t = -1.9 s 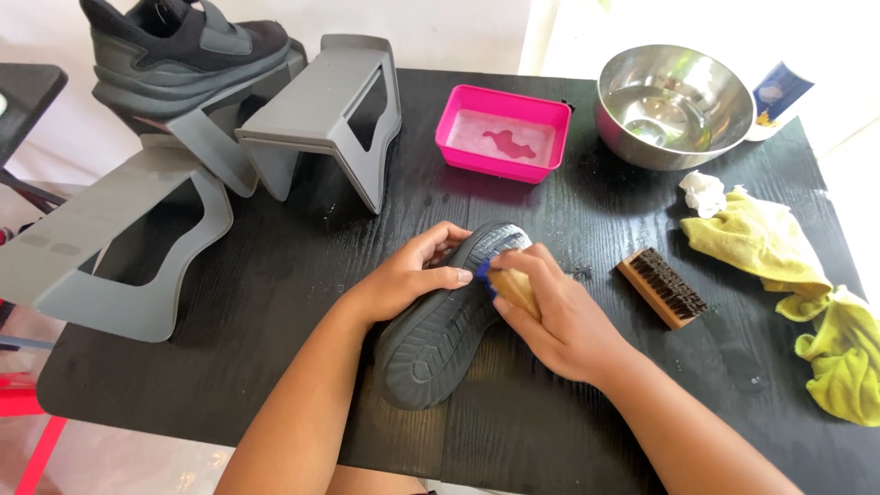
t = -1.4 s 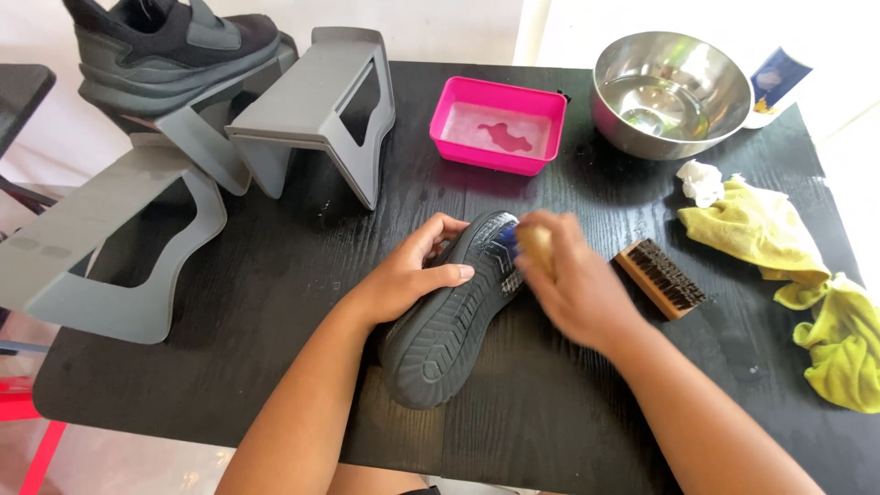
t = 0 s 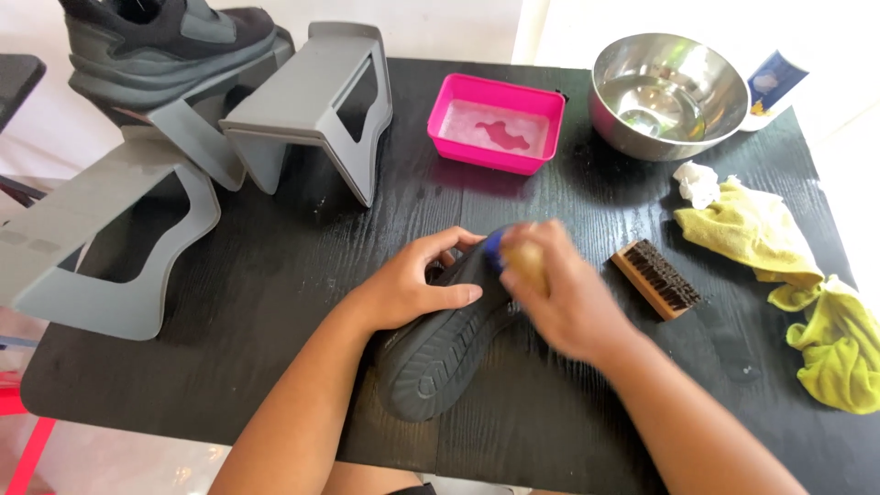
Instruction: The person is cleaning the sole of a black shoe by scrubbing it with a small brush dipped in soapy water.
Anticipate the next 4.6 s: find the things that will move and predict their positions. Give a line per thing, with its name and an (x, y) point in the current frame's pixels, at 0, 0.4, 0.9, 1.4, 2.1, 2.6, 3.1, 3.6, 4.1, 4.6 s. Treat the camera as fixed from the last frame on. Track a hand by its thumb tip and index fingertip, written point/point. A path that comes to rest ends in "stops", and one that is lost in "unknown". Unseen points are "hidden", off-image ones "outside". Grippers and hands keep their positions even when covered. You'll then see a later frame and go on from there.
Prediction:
black shoe: (445, 334) (448, 333) (458, 338) (454, 345) (461, 341) (454, 346) (456, 330) (451, 315) (442, 311) (447, 316)
wooden brush with blue bristles: (520, 263) (526, 257) (550, 236) (533, 261) (557, 237) (537, 252) (548, 233) (546, 242) (509, 273) (513, 262)
left hand: (480, 297)/(482, 247) (480, 296)/(483, 244) (487, 311)/(495, 252) (490, 319)/(504, 255) (488, 312)/(502, 247) (488, 314)/(499, 252) (479, 298)/(490, 242) (470, 272)/(480, 229) (467, 270)/(475, 226) (470, 276)/(476, 222)
right hand: (507, 271)/(505, 239) (515, 269)/(516, 231) (535, 247)/(539, 203) (525, 269)/(517, 243) (546, 247)/(550, 207) (529, 260)/(532, 222) (537, 243)/(546, 202) (537, 253)/(534, 218) (500, 289)/(498, 251) (506, 281)/(504, 243)

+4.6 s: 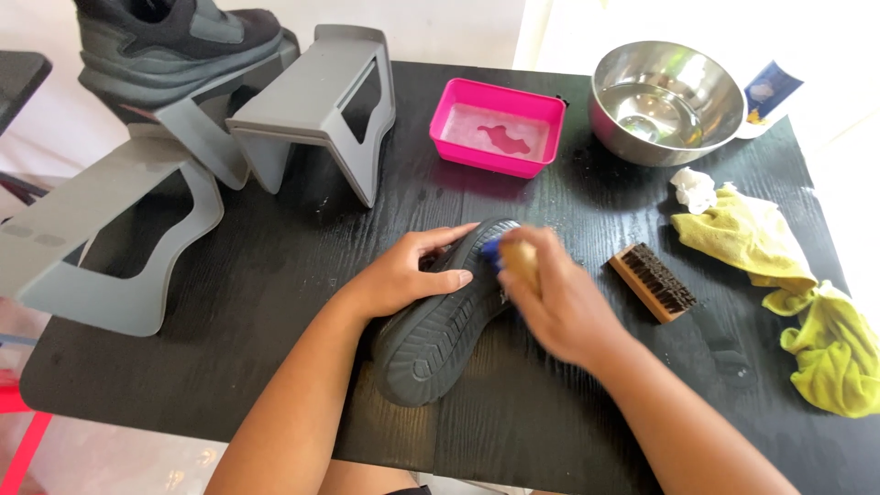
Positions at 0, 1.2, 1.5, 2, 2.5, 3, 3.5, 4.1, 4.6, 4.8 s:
wooden brush with blue bristles: (514, 263) (550, 242) (522, 263) (548, 246) (547, 248) (515, 279) (532, 257) (520, 274) (538, 247) (521, 268)
left hand: (472, 276)/(478, 223) (479, 298)/(492, 243) (481, 289)/(491, 238) (479, 281)/(488, 234) (477, 280)/(485, 230) stops
right hand: (507, 281)/(505, 243) (542, 251)/(539, 220) (514, 274)/(513, 244) (540, 256)/(533, 221) (540, 258)/(533, 223) (505, 292)/(496, 249) (525, 267)/(517, 233) (515, 281)/(508, 240) (529, 258)/(524, 225) (514, 281)/(506, 245)

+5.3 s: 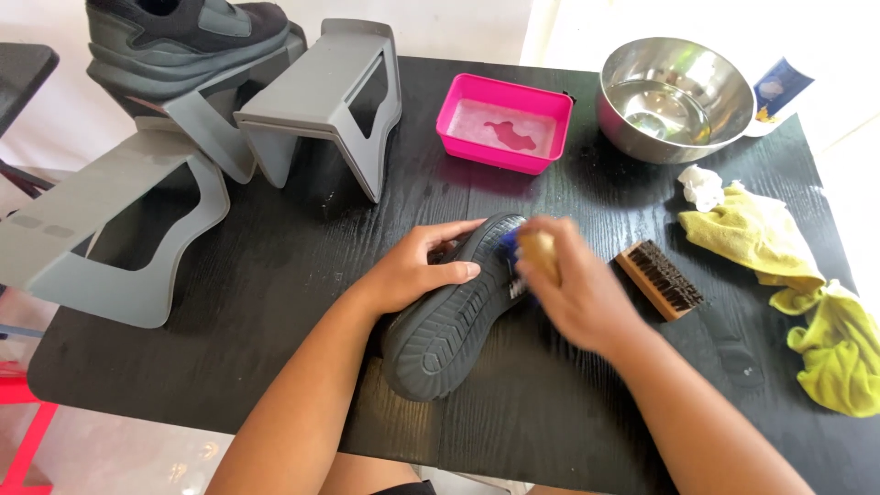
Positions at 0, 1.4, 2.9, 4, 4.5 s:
black shoe: (457, 307) (459, 333) (459, 329) (459, 326) (466, 320)
wooden brush with blue bristles: (532, 253) (537, 259) (540, 264) (541, 258) (558, 240)
left hand: (481, 270)/(487, 222) (491, 301)/(509, 246) (485, 293)/(500, 239) stops
right hand: (526, 265)/(525, 234) (528, 264)/(527, 234) (529, 272)/(521, 237) (531, 269)/(525, 237) (548, 248)/(549, 217)

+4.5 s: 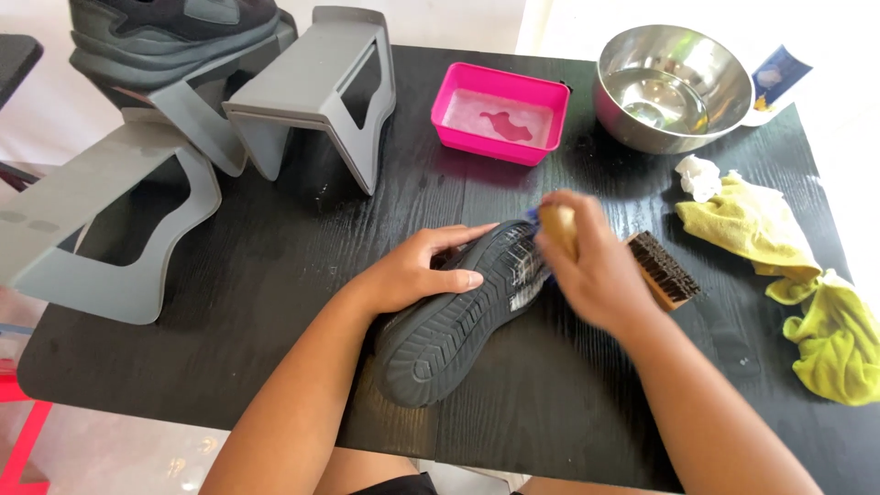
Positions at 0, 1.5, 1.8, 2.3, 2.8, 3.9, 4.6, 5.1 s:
black shoe: (462, 312) (444, 291) (449, 297) (457, 311) (448, 322) (445, 327) (457, 309) (449, 308)
wooden brush with blue bristles: (554, 231) (568, 229) (563, 245) (550, 237) (524, 264) (523, 264) (544, 247) (507, 280)
left hand: (482, 279)/(497, 224) (454, 259)/(470, 195) (464, 263)/(477, 199) (481, 278)/(492, 216) (483, 286)/(494, 226) (485, 291)/(495, 227) (476, 277)/(489, 221) (475, 272)/(487, 221)
right hand: (544, 239)/(545, 207) (563, 233)/(576, 197) (566, 240)/(573, 197) (548, 239)/(544, 201) (519, 270)/(508, 240) (516, 272)/(508, 238) (537, 254)/(528, 223) (498, 290)/(490, 254)

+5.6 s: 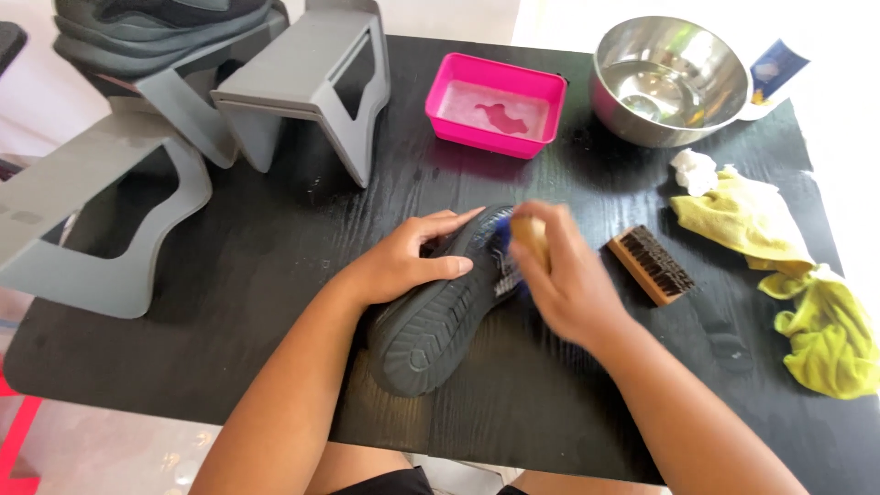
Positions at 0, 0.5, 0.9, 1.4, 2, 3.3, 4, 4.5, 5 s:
black shoe: (447, 301) (451, 301) (453, 316) (447, 332) (458, 321) (453, 320) stops
wooden brush with blue bristles: (524, 241) (549, 231) (548, 230) (517, 262) (556, 224) (548, 236) (548, 235) (553, 237) (537, 250)
left hand: (469, 265)/(482, 211) (470, 270)/(484, 213) (476, 291)/(494, 221) (484, 305)/(506, 248) (479, 297)/(500, 235) (477, 289)/(494, 229) stops
right hand: (518, 250)/(517, 215) (538, 230)/(541, 194) (541, 232)/(537, 200) (507, 268)/(501, 230) (546, 229)/(545, 196) (538, 233)/(534, 197) (540, 242)/(532, 210) (542, 240)/(532, 206) (531, 255)/(518, 223)

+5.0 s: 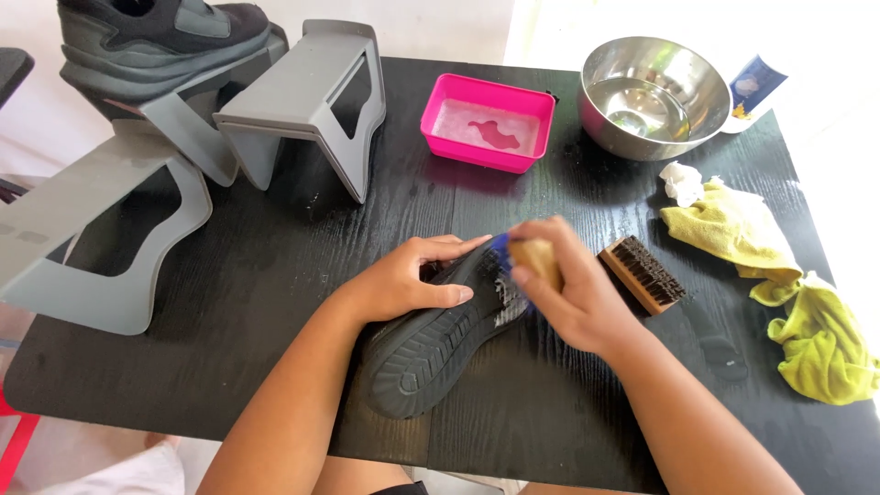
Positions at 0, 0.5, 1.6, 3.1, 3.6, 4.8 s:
wooden brush with blue bristles: (529, 261) (537, 251) (524, 260) (515, 279) (521, 261) (545, 242)
left hand: (470, 295)/(483, 239) (468, 293)/(483, 239) (468, 292)/(479, 241) (468, 291)/(479, 240) (464, 279)/(481, 239) (480, 312)/(500, 264)
right hand: (524, 266)/(510, 236) (527, 258)/(518, 226) (515, 268)/(501, 239) (505, 287)/(490, 251) (516, 264)/(505, 238) (541, 251)/(533, 217)

